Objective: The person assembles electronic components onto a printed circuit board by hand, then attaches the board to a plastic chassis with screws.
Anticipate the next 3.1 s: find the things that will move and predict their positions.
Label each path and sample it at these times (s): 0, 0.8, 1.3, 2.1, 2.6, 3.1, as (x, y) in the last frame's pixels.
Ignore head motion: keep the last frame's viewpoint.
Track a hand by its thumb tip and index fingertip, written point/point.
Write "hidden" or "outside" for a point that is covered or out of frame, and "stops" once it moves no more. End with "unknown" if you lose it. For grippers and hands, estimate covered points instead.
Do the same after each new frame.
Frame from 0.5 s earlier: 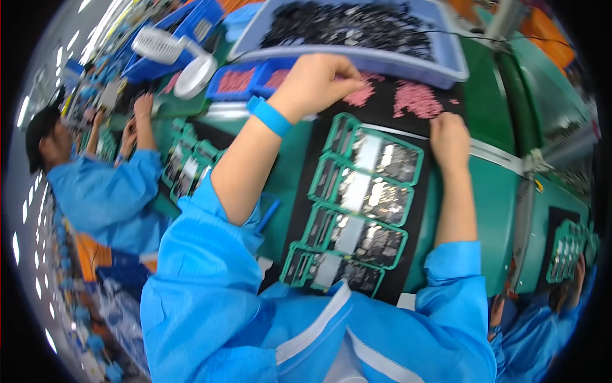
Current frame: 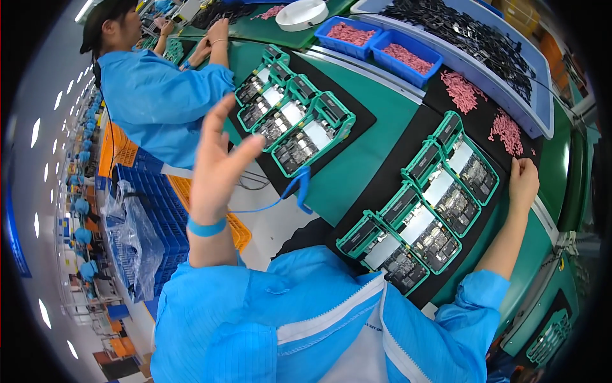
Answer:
small pink pad: hidden hidden hidden (484, 129) (479, 167) (470, 181)
left hand: (260, 137)/(236, 100) (384, 212)/(403, 182) (482, 124)/(482, 123) (480, 126)/(479, 121) (477, 163)/(475, 160) (466, 175)/(464, 172)

